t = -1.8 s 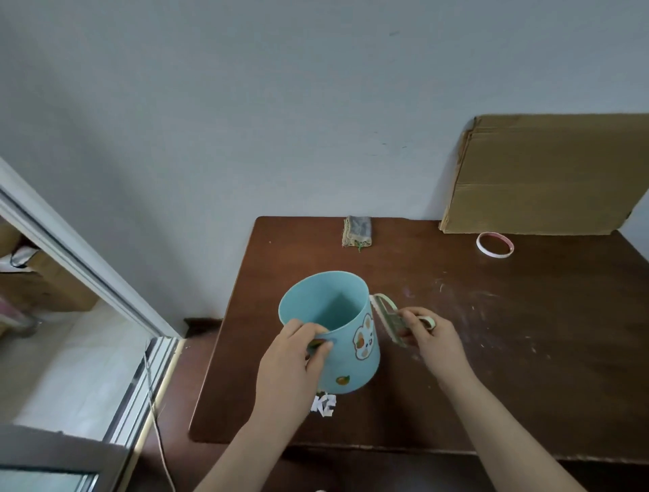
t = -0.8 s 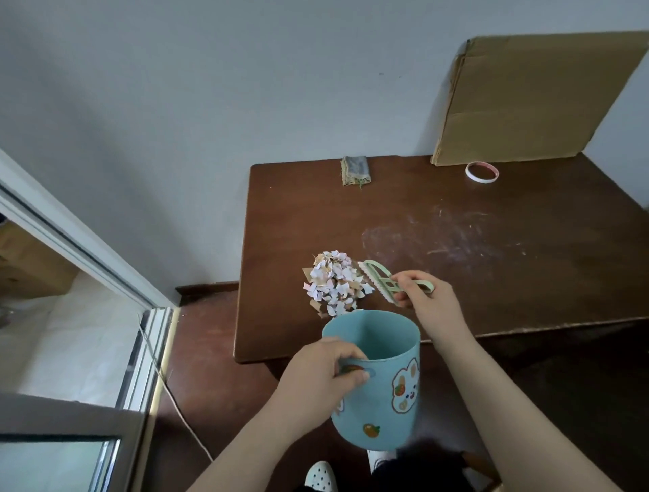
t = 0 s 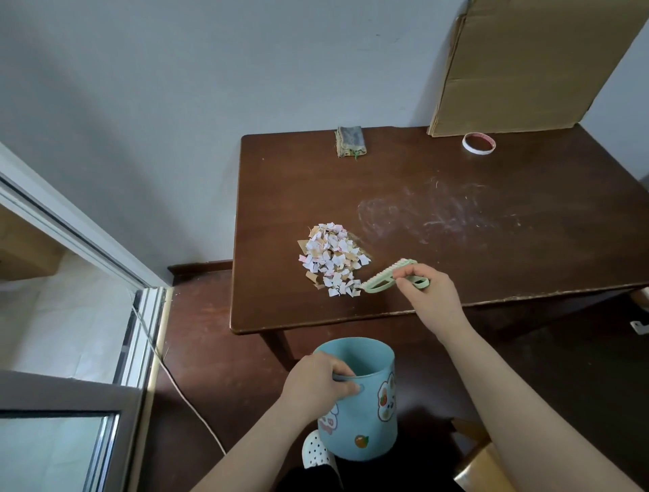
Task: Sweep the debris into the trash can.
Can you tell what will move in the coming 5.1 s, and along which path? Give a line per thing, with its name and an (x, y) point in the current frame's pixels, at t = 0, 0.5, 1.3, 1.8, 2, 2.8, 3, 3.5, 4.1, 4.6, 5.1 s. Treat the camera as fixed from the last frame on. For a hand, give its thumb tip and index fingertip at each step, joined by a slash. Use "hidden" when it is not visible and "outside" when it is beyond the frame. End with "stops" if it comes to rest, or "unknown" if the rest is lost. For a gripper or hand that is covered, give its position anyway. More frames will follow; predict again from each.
light blue trash can: (358, 398) (356, 369) (356, 369) (353, 368) (354, 368) (354, 367) (354, 368) (355, 366) stops
pale green hand brush: (390, 276) (388, 264) (370, 307) (350, 286) (358, 285) (364, 272) (383, 269) (373, 286) (372, 278) (381, 300) (387, 255)
left hand: (360, 381)/(360, 380) (364, 355)/(363, 363) (361, 345)/(357, 353) (357, 344)/(354, 349) (358, 343)/(356, 349) (360, 340)/(356, 348) (360, 342)/(355, 349) (361, 342)/(355, 350) (362, 340)/(356, 346) (363, 337)/(359, 341) (364, 337)/(361, 340)
right hand: (399, 279)/(393, 279) (391, 272)/(386, 273) (375, 296)/(372, 309) (353, 281)/(353, 290) (367, 280)/(366, 288) (363, 282)/(364, 288) (386, 279)/(383, 284) (377, 294)/(375, 302) (373, 282)/(371, 289) (383, 288)/(384, 300) (387, 262)/(385, 266)

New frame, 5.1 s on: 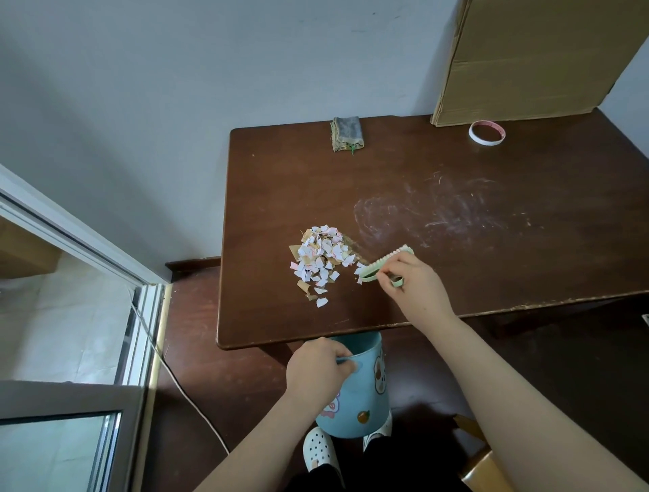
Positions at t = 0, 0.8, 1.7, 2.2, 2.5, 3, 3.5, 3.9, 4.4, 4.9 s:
light blue trash can: (354, 384) (354, 385) (352, 386) (341, 387) stops
pale green hand brush: (383, 266) (380, 277) (369, 320) (318, 254) (338, 278) (333, 286) (373, 292) (369, 304) (341, 318) (355, 281)
left hand: (358, 354)/(356, 357) (358, 354)/(355, 358) (356, 357)/(353, 360) (344, 359)/(342, 362) (345, 359)/(342, 361) (347, 357)/(342, 360) stops
right hand: (383, 274)/(381, 278) (383, 280)/(380, 286) (373, 303)/(374, 318) (320, 264)/(322, 266) (339, 283)/(340, 292) (336, 292)/(338, 300) (379, 292)/(380, 303) (373, 301)/(373, 313) (346, 309)/(348, 320) (362, 278)/(361, 284)

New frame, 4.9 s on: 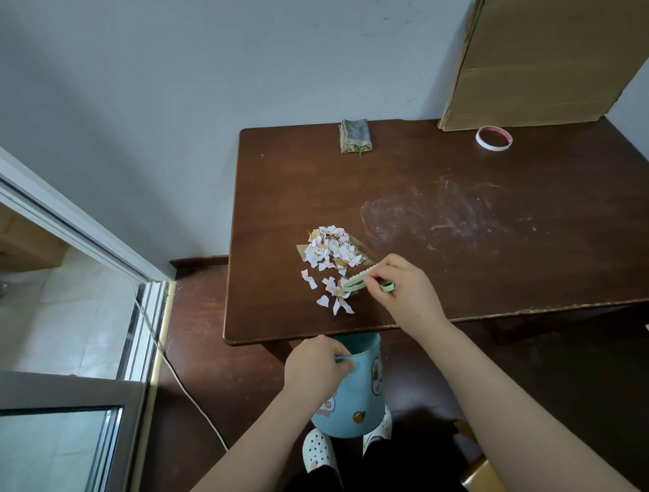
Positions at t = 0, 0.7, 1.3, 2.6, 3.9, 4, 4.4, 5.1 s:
pale green hand brush: (362, 280) (370, 306) (365, 326) (350, 282) (348, 259) (345, 242) (336, 266) (349, 296)
right hand: (369, 277)/(368, 283) (375, 291)/(375, 301) (363, 307)/(368, 322) (357, 271)/(359, 281) (350, 263)/(353, 272) (348, 252)/(349, 261) (337, 271)/(340, 280) (351, 308)/(356, 319)

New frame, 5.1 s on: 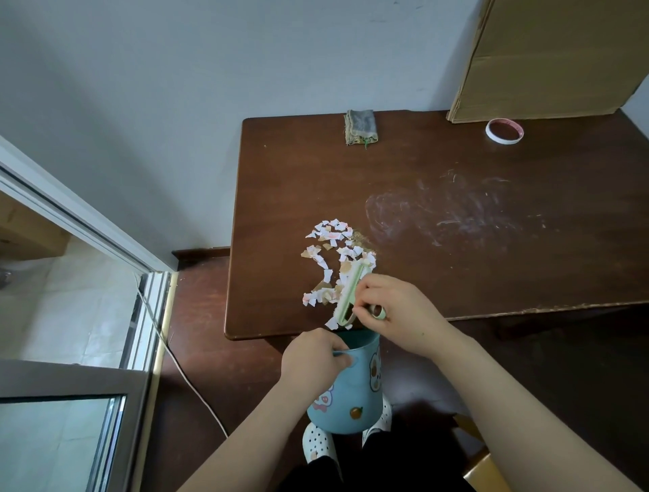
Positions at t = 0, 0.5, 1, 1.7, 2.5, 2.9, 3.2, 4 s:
pale green hand brush: (352, 293) (348, 297) (357, 296) (318, 271) (346, 301) (352, 301) (401, 280) (379, 317)
left hand: (354, 349)/(350, 353) (356, 352)/(348, 359) (356, 350)/(351, 353) (354, 349)/(350, 353) (356, 350)/(352, 353) (359, 351)/(354, 354) stops
right hand: (354, 306)/(359, 317) (351, 311)/(356, 319) (362, 311)/(367, 320) (319, 288)/(321, 292) (350, 311)/(353, 318) (358, 311)/(360, 318) (404, 277)/(406, 287) (380, 294)/(386, 309)

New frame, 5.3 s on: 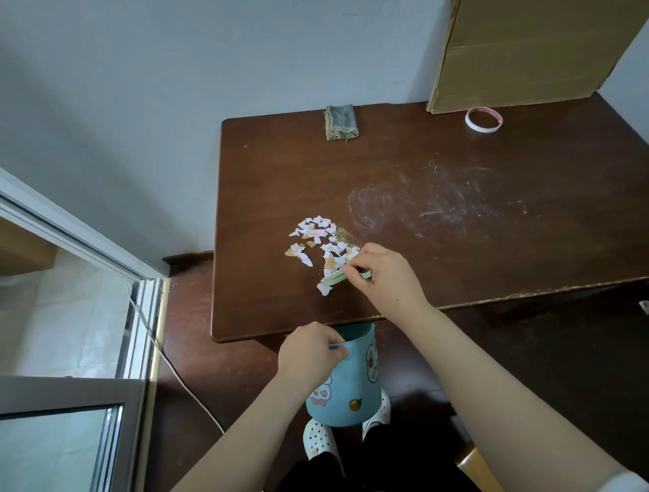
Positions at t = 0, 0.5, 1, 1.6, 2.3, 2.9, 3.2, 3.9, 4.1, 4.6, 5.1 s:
pale green hand brush: (344, 275) (366, 262) (369, 258) (364, 279) (367, 295) (363, 295) (355, 294) (345, 313) (347, 269) (351, 269) (346, 280)
right hand: (344, 263)/(353, 277) (374, 248)/(375, 256) (374, 245)/(375, 250) (368, 260)/(371, 271) (370, 274)/(376, 289) (366, 271)/(371, 285) (359, 270)/(364, 287) (341, 289)/(352, 303) (354, 253)/(360, 268) (356, 253)/(362, 267) (352, 265)/(362, 279)

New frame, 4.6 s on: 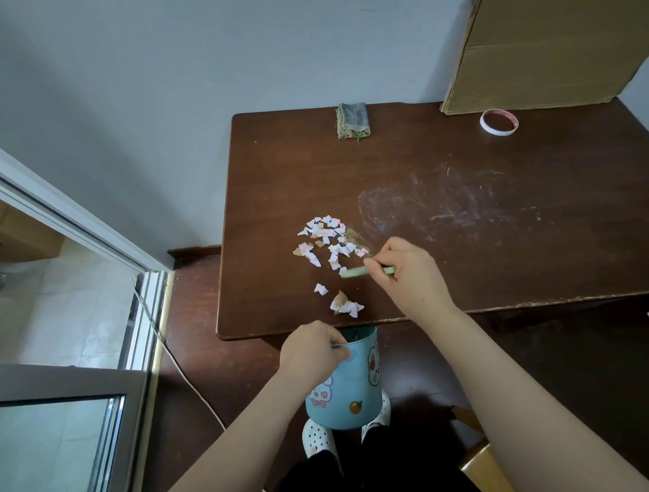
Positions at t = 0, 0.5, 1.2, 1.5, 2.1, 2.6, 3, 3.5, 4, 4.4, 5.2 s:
pale green hand brush: (361, 272) (356, 283) (375, 279) (373, 312) (364, 323) (350, 311) (332, 292) (346, 218) (344, 248) (346, 238) (337, 253)
right hand: (367, 255)/(373, 270) (362, 268)/(372, 282) (380, 264)/(385, 278) (375, 290)/(383, 305) (363, 297)/(375, 316) (350, 286)/(363, 304) (331, 275)/(337, 281) (351, 229)/(349, 227) (355, 240)/(352, 243) (358, 229)/(355, 234) (348, 235)/(344, 241)

